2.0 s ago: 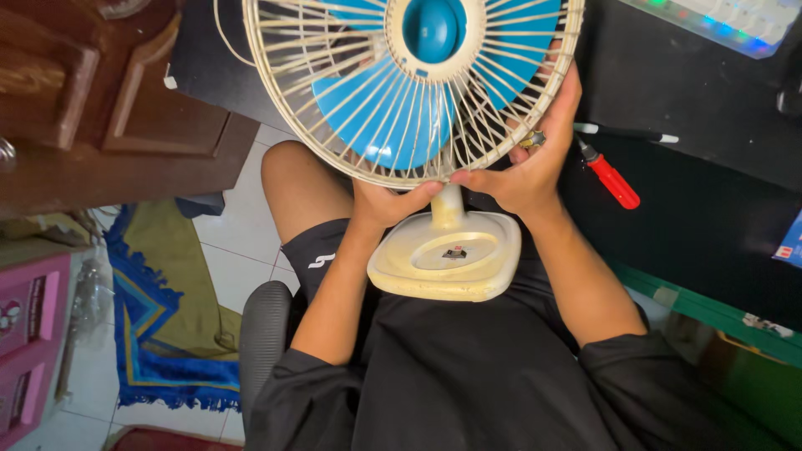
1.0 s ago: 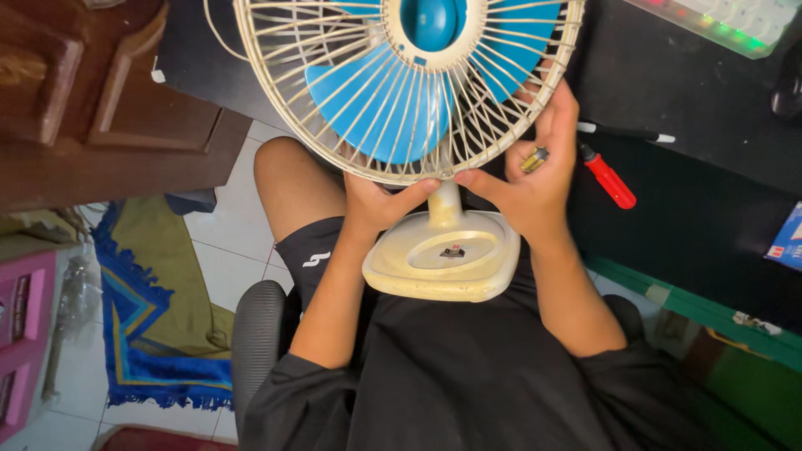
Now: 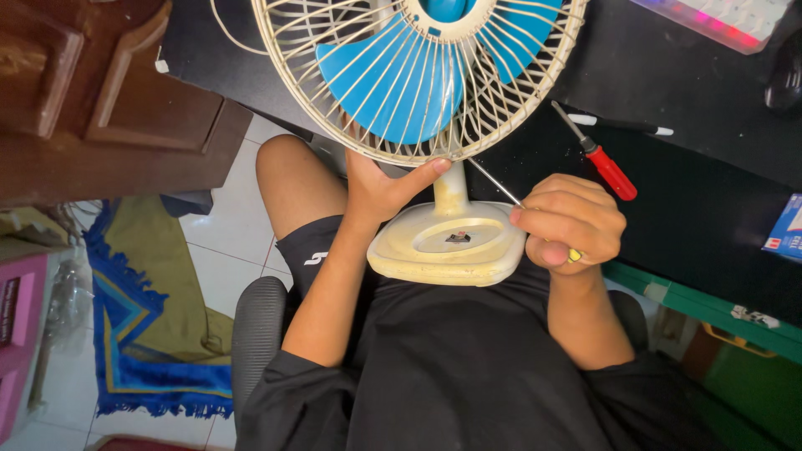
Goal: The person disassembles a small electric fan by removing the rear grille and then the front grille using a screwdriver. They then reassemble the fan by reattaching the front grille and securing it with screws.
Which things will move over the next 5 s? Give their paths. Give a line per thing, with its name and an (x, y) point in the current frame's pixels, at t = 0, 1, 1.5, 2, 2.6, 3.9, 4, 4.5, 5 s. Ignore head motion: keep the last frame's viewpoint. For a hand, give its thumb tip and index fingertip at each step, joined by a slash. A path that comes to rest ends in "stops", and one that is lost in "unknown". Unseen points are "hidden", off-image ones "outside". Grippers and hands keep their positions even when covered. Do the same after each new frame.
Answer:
yellow and black screwdriver: (529, 210) (529, 111) (539, 88) (559, 214) (518, 192) (521, 138) (533, 174) (537, 199) (545, 176)
left hand: (444, 162)/(405, 104) (437, 162)/(416, 108) (436, 168)/(418, 108) (437, 160)/(416, 109) (438, 159)/(418, 108) (428, 159)/(409, 103) (431, 159)/(412, 105) (432, 164)/(417, 112) (449, 162)/(430, 113)
right hand: (539, 257)/(515, 207) (509, 52)/(470, 35) (580, 1)/(577, 15) (668, 293)/(571, 210) (561, 270)/(524, 198) (544, 84)/(521, 113) (564, 153)/(528, 154) (597, 278)/(547, 196) (569, 145)/(540, 170)

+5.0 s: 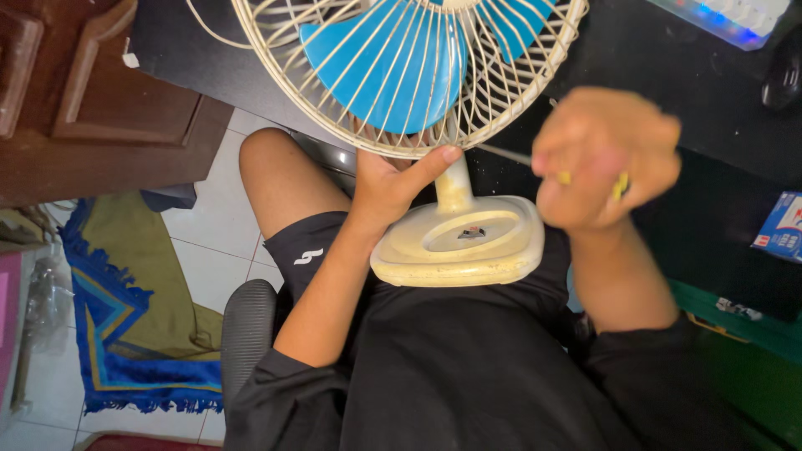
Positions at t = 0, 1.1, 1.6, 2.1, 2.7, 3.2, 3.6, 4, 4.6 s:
small cream desk fan with blue blades: (420, 88) (413, 48) (443, 24) (427, 11) (415, 17) (404, 31) (409, 38) (408, 50) (405, 55)
yellow and black screwdriver: (551, 170) (538, 102) (541, 119) (500, 237) (336, 66) (605, 79) (540, 193) (524, 188) (488, 191)
left hand: (447, 156)/(426, 104) (443, 92)/outside (298, 38)/outside (372, 71)/outside (376, 79)/outside (352, 79)/outside (340, 66)/outside (388, 97)/(320, 12) (412, 98)/(319, 11)
right hand: (580, 137)/(545, 163) (496, 35)/(487, 108) (539, 45)/(512, 124) (487, 208)/(495, 190) (294, 92)/(231, 4) (511, 102)/(467, 47) (583, 254)/(531, 185) (535, 227)/(514, 181) (453, 236)/(475, 199)

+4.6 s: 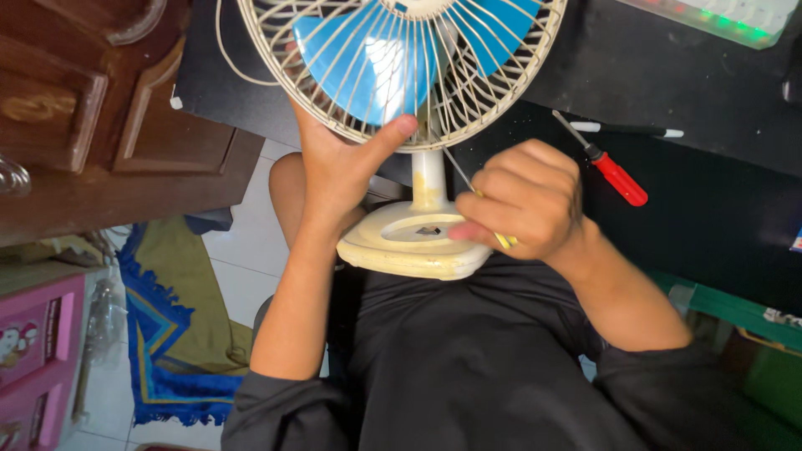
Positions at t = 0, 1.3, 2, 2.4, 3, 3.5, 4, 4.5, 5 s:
small cream desk fan with blue blades: (407, 85) (422, 98) (417, 97) (414, 100) (417, 99) (412, 106) (416, 118) (381, 125) (427, 107)
yellow and black screwdriver: (482, 203) (525, 133) (516, 207) (518, 199) (558, 96) (501, 79) (539, 100) (581, 123) (627, 148)
left hand: (414, 122)/(334, 52) (436, 147)/(355, 64) (423, 125)/(340, 60) (425, 121)/(343, 63) (432, 131)/(331, 60) (438, 137)/(339, 62) (435, 139)/(342, 66) (437, 137)/(352, 66) (439, 151)/(341, 62)
right hand: (451, 244)/(472, 210) (505, 113)/(506, 150) (490, 255)/(498, 210) (481, 232)/(499, 200) (528, 61)/(517, 130) (519, 37)/(498, 71) (477, 71)/(465, 81) (446, 54)/(449, 81) (508, 180)/(529, 136)

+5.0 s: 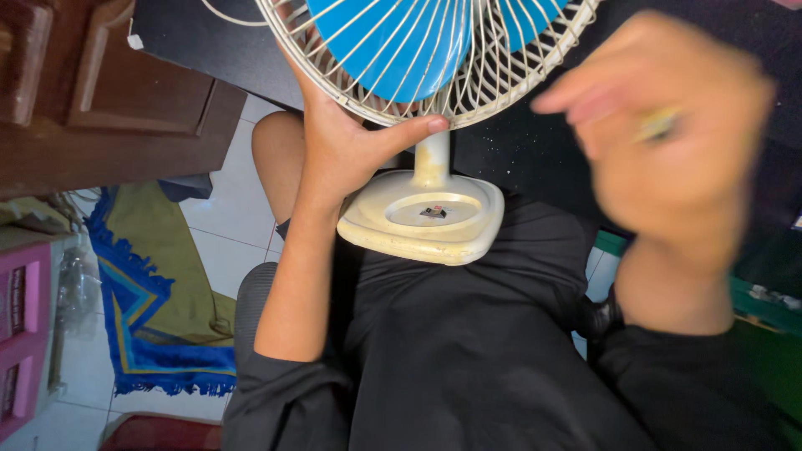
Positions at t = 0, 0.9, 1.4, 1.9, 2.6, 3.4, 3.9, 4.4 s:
small cream desk fan with blue blades: (424, 73) (396, 13) (403, 19) (395, 21) (397, 43) (396, 26) (398, 38) (398, 39)
yellow and black screwdriver: (654, 125) (618, 63) (599, 68) (614, 65) (597, 83) (598, 174) (576, 172) (565, 173)
left hand: (437, 123)/(324, 17) (407, 126)/(351, 34) (411, 123)/(345, 29) (361, 108)/outside (577, 230)/(527, 139) (450, 90)/(451, 35) stops
right hand: (514, 159)/(542, 109) (565, 58)/(560, 14) (553, 62)/outside (578, 38)/outside (567, 32)/(563, 29) (646, 243)/(582, 166) (589, 229)/(557, 164) (560, 233)/(545, 168)

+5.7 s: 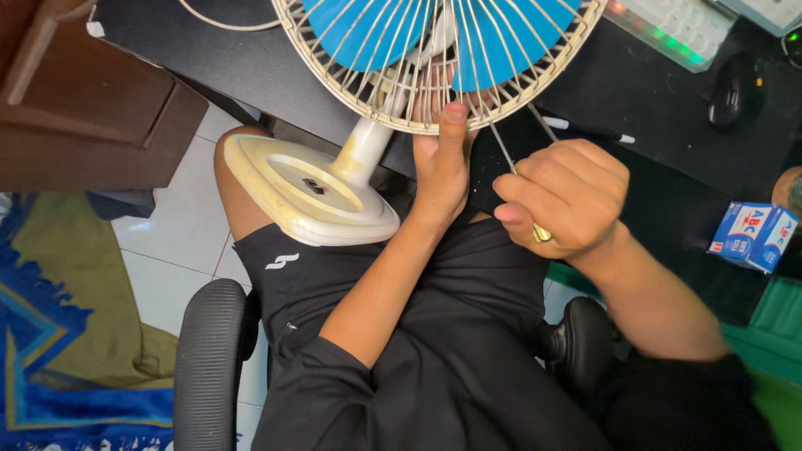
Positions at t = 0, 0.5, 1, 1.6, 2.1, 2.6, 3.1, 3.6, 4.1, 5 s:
small cream desk fan with blue blades: (411, 75) (412, 76) (411, 88) (415, 83) (416, 36) (476, 16) (495, 38) (511, 45) outside outside
yellow and black screwdriver: (519, 183) (510, 176) (603, 128) (735, 139) outside hidden outside outside hidden hidden
left hand: (452, 107)/(456, 70) (459, 108)/(458, 71) (462, 111)/(457, 81) (457, 121)/(450, 82) (469, 127)/(453, 85) (509, 333)/(493, 240) outside (442, 14)/outside outside outside
right hand: (485, 205)/(502, 183) (485, 225)/(505, 190) (557, 102)/(548, 135) (772, 85)/(679, 117) (709, 51)/(680, 40) (598, 79)/(630, 25) (623, 79)/(638, 24) (666, 67)/outside (778, 20)/outside (637, 104)/outside

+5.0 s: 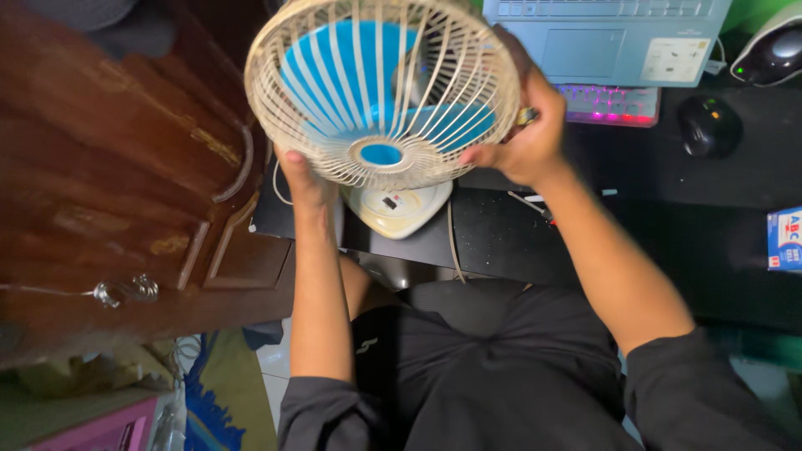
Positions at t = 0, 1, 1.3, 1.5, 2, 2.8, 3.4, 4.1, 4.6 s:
small cream desk fan with blue blades: (386, 113) (348, 122) (348, 122) (348, 122) (348, 122) (348, 122) (348, 122) (320, 111) (343, 112)
yellow and black screwdriver: (525, 116) (665, 80) (678, 136) (683, 139) (580, 150) (557, 173) (557, 173) (557, 173) hidden
beige power cord: (452, 241) (452, 241) (452, 241) (452, 241) (439, 236) (464, 210) (426, 222) stops
left hand: (293, 160)/(293, 97) (368, 227)/(348, 214) (442, 236)/(431, 231) (455, 242)/(447, 244) (448, 277)/(441, 269) (475, 241)/(466, 234) (266, 197)/(255, 163) (201, 134)/(229, 86) (234, 155)/(239, 111)
right hand: (457, 164)/(491, 29) (548, 112)/(534, 100) (548, 164)/(548, 144) (568, 166)/(576, 145) (547, 169)/(551, 153) (491, 236)/(477, 230) (455, 144)/(463, 103) (323, 165)/(319, 46) (370, 14)/(346, 8)

